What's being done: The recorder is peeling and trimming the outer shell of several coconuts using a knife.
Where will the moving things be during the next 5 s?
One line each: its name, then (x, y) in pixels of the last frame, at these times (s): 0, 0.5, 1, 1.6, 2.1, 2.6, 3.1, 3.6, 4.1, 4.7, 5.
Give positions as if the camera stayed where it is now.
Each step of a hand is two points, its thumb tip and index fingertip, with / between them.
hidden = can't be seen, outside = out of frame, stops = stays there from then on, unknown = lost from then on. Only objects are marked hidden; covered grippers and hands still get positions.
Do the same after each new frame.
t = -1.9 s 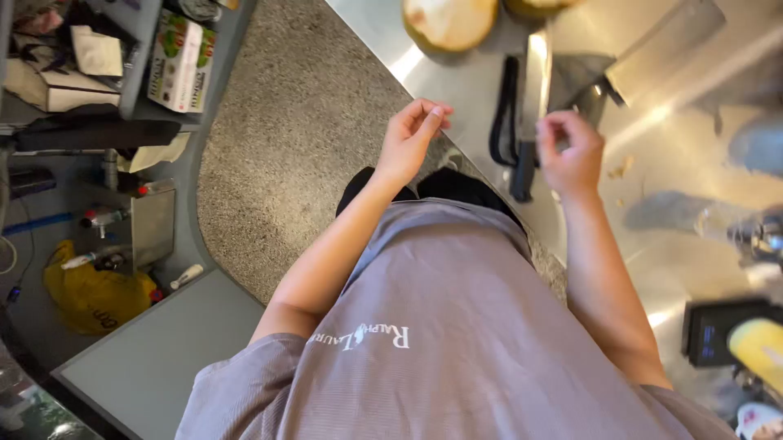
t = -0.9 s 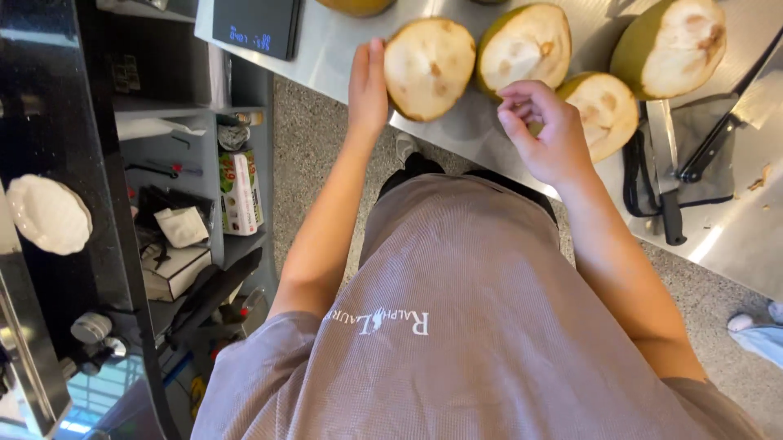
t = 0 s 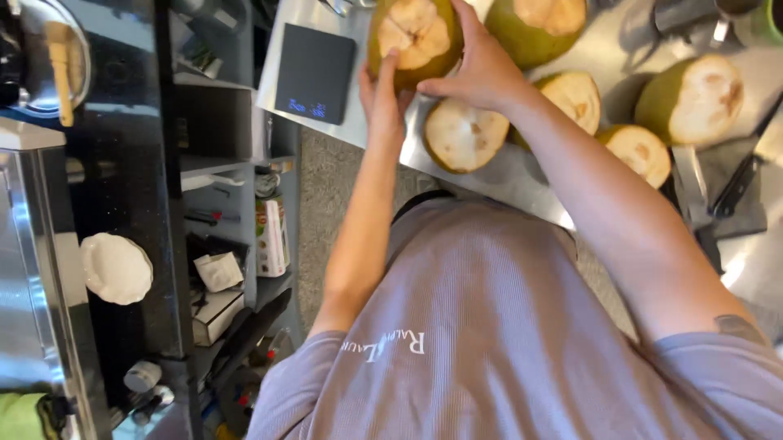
green coconut: (414, 39) (597, 101) (723, 195) (723, 236) (714, 220) (728, 197) (732, 201) outside outside stops
long black-handled knife: (695, 202) (695, 202) (695, 202) (695, 202) (727, 167) outside outside outside outside outside outside
cleaver: (756, 159) (756, 159) (767, 170) outside outside stops
left hand: (391, 49)/(378, 44) (548, 146)/(518, 39) (661, 208)/(671, 157) (697, 250)/(679, 214) (703, 223)/(669, 203) (748, 185)/(684, 175) (768, 185)/(684, 172) (760, 207)/outside (747, 206)/outside (766, 205)/outside (763, 203)/outside
right hand: (425, 86)/outside (626, 200)/(775, 100) (727, 168)/(764, 168) outside (708, 242)/(740, 206) outside outside outside (774, 242)/outside (751, 254)/(764, 251) (749, 222)/(761, 222)

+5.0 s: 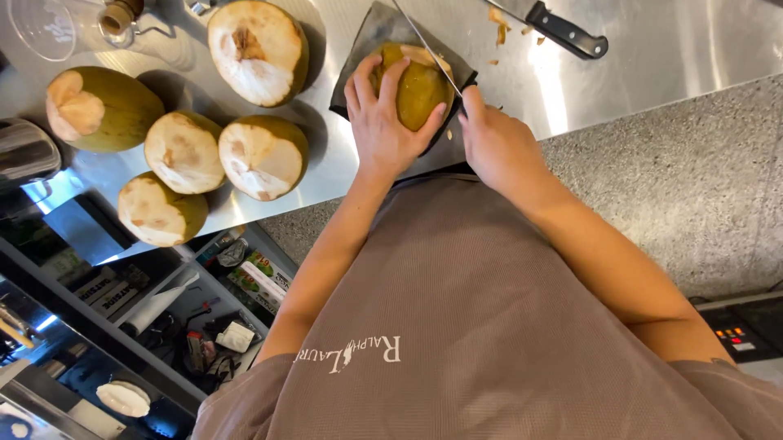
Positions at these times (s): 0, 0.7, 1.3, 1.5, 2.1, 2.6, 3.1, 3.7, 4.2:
long black-handled knife: (431, 51) (453, 77) (446, 62) (460, 80) (446, 72) (454, 66) (464, 73) (456, 50) (475, 71)
left hand: (440, 107)/(404, 63) (440, 104)/(407, 57) (441, 99)/(406, 50) (439, 98)/(406, 49) (433, 98)/(398, 48) (427, 88)/(393, 43) (428, 90)/(397, 43) (424, 109)/(395, 54) (417, 127)/(373, 73)
right hand: (461, 120)/(472, 109) (491, 157)/(501, 145) (473, 120)/(484, 105) (487, 155)/(498, 139) (464, 113)/(477, 96) (467, 109)/(480, 88) (477, 117)/(491, 98) (467, 97)/(477, 65) (466, 94)/(464, 84)

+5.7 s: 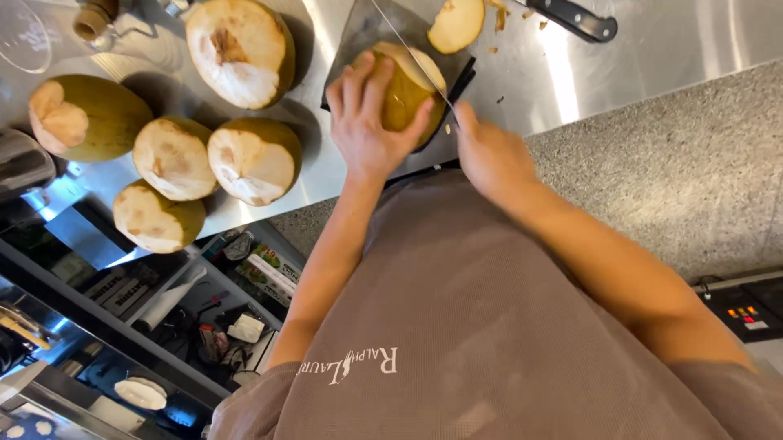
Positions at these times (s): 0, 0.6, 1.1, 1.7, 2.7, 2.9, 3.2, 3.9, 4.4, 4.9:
green coconut: (404, 92) (405, 85) (402, 84) (402, 66) (411, 75) (420, 103) (413, 99) (420, 99) (406, 102) (411, 108)
long black-handled knife: (416, 59) (443, 82) (440, 71) (434, 60) (446, 63) (429, 73) (435, 85) (446, 88) (456, 90) (487, 66)
left hand: (423, 97)/(384, 60) (421, 82)/(386, 47) (418, 71)/(376, 34) (424, 108)/(370, 22) (426, 112)/(386, 30) (439, 128)/(404, 55) (438, 125)/(395, 51) (435, 134)/(396, 63) (422, 145)/(367, 77) (429, 148)/(380, 79)
right hand: (460, 133)/(467, 119) (479, 150)/(486, 137) (473, 130)/(480, 115) (455, 108)/(466, 96) (467, 110)/(478, 90) (468, 122)/(476, 102) (480, 136)/(486, 121) (482, 134)/(487, 112) (501, 151)/(512, 135) (499, 125)/(508, 106)

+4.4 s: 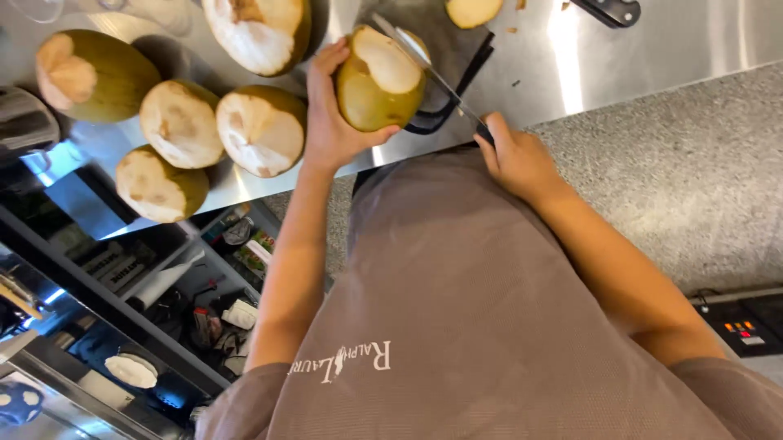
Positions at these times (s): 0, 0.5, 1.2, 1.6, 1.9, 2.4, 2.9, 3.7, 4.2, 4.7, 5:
green coconut: (380, 79) (385, 86) (390, 131) (381, 118) (383, 107) (364, 98) (355, 94) (350, 91) (352, 82) (359, 93) (364, 82)
long black-handled knife: (434, 76) (461, 49) (465, 38) (446, 35) (440, 32) (491, 16) (360, 60) (359, 45) (401, 68) (456, 29) (479, 26)
squarish coconut husk slice: (415, 46) (415, 46) (439, 104) (434, 103) (437, 100) (495, 51) (471, 58) stops
left hand: (397, 125)/(341, 50) (403, 128)/(355, 53) (413, 171)/(347, 115) (403, 139)/(329, 87) (408, 137)/(343, 73) (392, 111)/(322, 65) (387, 108)/(323, 65) (386, 107)/(333, 60) (383, 105)/(334, 55) (376, 132)/(330, 74) (387, 114)/(344, 49)
right hand: (477, 139)/(487, 124) (472, 109)/(481, 91) (447, 95)/(471, 54) (442, 99)/(462, 52) (438, 102)/(458, 55) (494, 69)/(502, 55) (407, 124)/(415, 109) (424, 109)/(422, 92) (447, 134)/(452, 116) (465, 93)/(480, 85) (469, 109)/(473, 107)

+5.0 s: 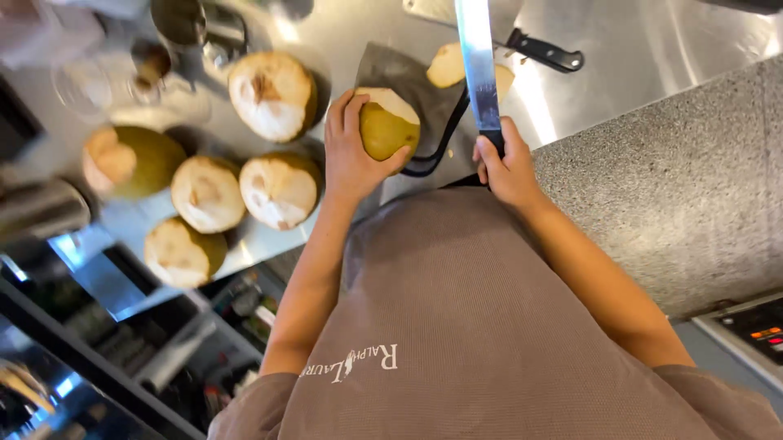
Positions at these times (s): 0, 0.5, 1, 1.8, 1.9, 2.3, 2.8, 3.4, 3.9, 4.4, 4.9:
green coconut: (385, 126) (383, 134) (374, 128) (360, 117) (360, 117) (360, 117) (360, 117) (360, 117) (360, 117) (372, 101) (370, 106)
long black-handled knife: (480, 71) (479, 94) (532, 122) (484, 38) (489, 16) outside (484, 21) (512, 25) (497, 26) (426, 63) (419, 70)
green-skinned coconut husk slice: (431, 9) (431, 9) (407, 39) (365, 93) (382, 86) hidden hidden hidden (411, 47) stops
left hand: (407, 150)/(368, 100) (440, 142)/(431, 91) (436, 166)/(433, 132) (414, 120)/(405, 97) (438, 106)/(429, 75) (426, 20)/outside outside outside (388, 94)/(347, 25) (395, 136)/(344, 72) (386, 133)/(338, 70)
right hand: (480, 139)/(483, 137) (464, 168)/(468, 149) (502, 186)/(507, 171) (484, 132)/(489, 112) (492, 120)/(498, 97) (533, 92)/(539, 81) (501, 75)/(502, 62) (520, 70)/(523, 56) (502, 80)/(513, 61) (429, 83)/(431, 76) (428, 111)/(431, 105)

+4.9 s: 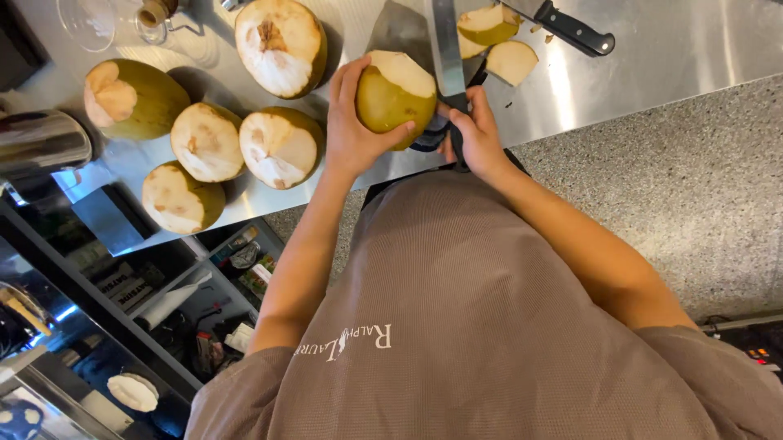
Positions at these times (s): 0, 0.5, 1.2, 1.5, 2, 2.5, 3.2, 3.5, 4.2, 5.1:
green coconut: (395, 98) (388, 99) (379, 101) (382, 98) (379, 100) (383, 102) (380, 99) (386, 106) (376, 96) (372, 91)
long black-handled knife: (450, 67) (443, 71) (382, 67) (388, 66) (399, 89) (404, 89) (455, 76) (446, 81) (419, 54) (369, 43)
left hand: (410, 129)/(368, 61) (394, 112)/(371, 71) (390, 106)/(366, 69) (390, 106)/(367, 69) (390, 109)/(370, 71) (388, 108)/(372, 70) (382, 117)/(367, 75) (394, 132)/(355, 76) (401, 111)/(347, 61) (389, 103)/(354, 56)
right hand: (454, 110)/(458, 104) (448, 132)/(461, 114) (414, 146)/(423, 138) (407, 123)/(418, 119) (425, 156)/(435, 151) (429, 150)/(441, 144) (456, 118)/(469, 109) (441, 102)/(439, 99) (435, 121)/(445, 98) (401, 118)/(410, 108)

